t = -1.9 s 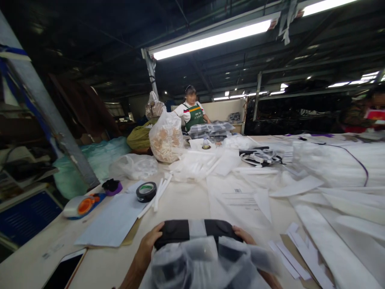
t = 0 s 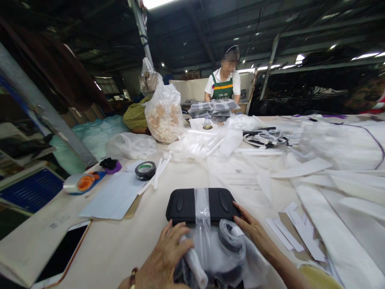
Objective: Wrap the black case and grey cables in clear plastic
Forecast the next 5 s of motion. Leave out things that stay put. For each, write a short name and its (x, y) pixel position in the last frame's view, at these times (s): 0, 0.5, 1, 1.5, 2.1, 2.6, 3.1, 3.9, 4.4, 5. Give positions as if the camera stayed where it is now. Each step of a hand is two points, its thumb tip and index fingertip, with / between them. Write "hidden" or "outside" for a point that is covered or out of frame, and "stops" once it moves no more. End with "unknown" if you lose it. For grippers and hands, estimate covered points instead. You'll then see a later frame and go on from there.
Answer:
left hand: outside/(193, 249) (174, 269)/(172, 244) (168, 269)/(175, 247) (171, 250)/(172, 234) (177, 249)/(189, 241) (161, 257)/(166, 246) unknown

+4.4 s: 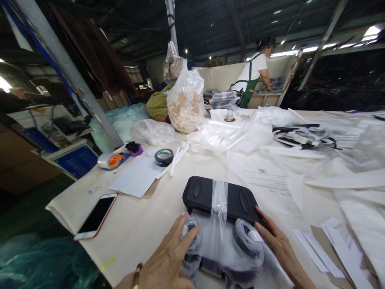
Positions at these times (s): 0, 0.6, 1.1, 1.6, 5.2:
left hand: (187, 281)/(193, 224) (181, 240)/(194, 226) (171, 251)/(181, 220) (171, 232)/(172, 245) (201, 218)/(205, 197)
right hand: (257, 220)/(255, 207) (256, 219)/(256, 208) (257, 217)/(259, 205) (173, 239)/(166, 222) unknown

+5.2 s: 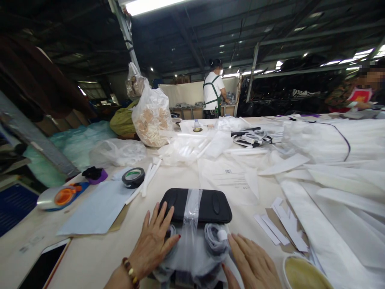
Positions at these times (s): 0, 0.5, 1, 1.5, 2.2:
black case bundled with grey cables in plastic: (192, 229) (192, 229) (193, 223) (194, 220) (192, 215)
left hand: (176, 233)/(177, 210) (180, 230)/(177, 210) (201, 204)/(199, 194) (186, 198)/(186, 190) (186, 199)/(187, 191)

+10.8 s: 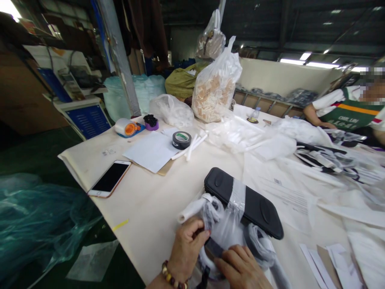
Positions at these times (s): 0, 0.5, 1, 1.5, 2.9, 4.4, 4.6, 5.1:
left hand: (207, 230)/(206, 238) (211, 215)/(197, 224) (218, 214)/(203, 220) (219, 213)/(205, 216) (207, 226)/(203, 233) (207, 239)/(209, 236) (208, 239)/(209, 236) (198, 237)/(193, 230)
right hand: (226, 273)/(217, 266) (244, 279)/(224, 265) unknown

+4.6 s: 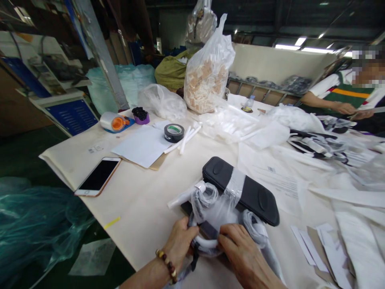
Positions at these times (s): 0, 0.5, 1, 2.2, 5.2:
left hand: (202, 229)/(203, 226) (192, 228)/(188, 222) (207, 242)/(213, 251) (217, 249)/(219, 237) unknown
right hand: (224, 244)/(219, 248) (221, 243)/(216, 249) (228, 249)/(217, 249) (234, 236)/(223, 231) (337, 278)/(317, 269)

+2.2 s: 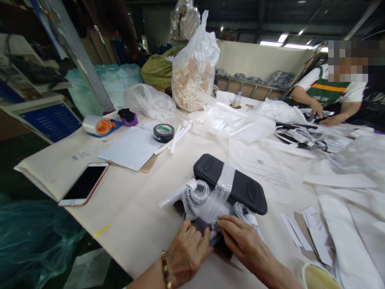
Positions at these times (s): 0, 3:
right hand: (224, 229)/(213, 225) (315, 254)/(300, 249)

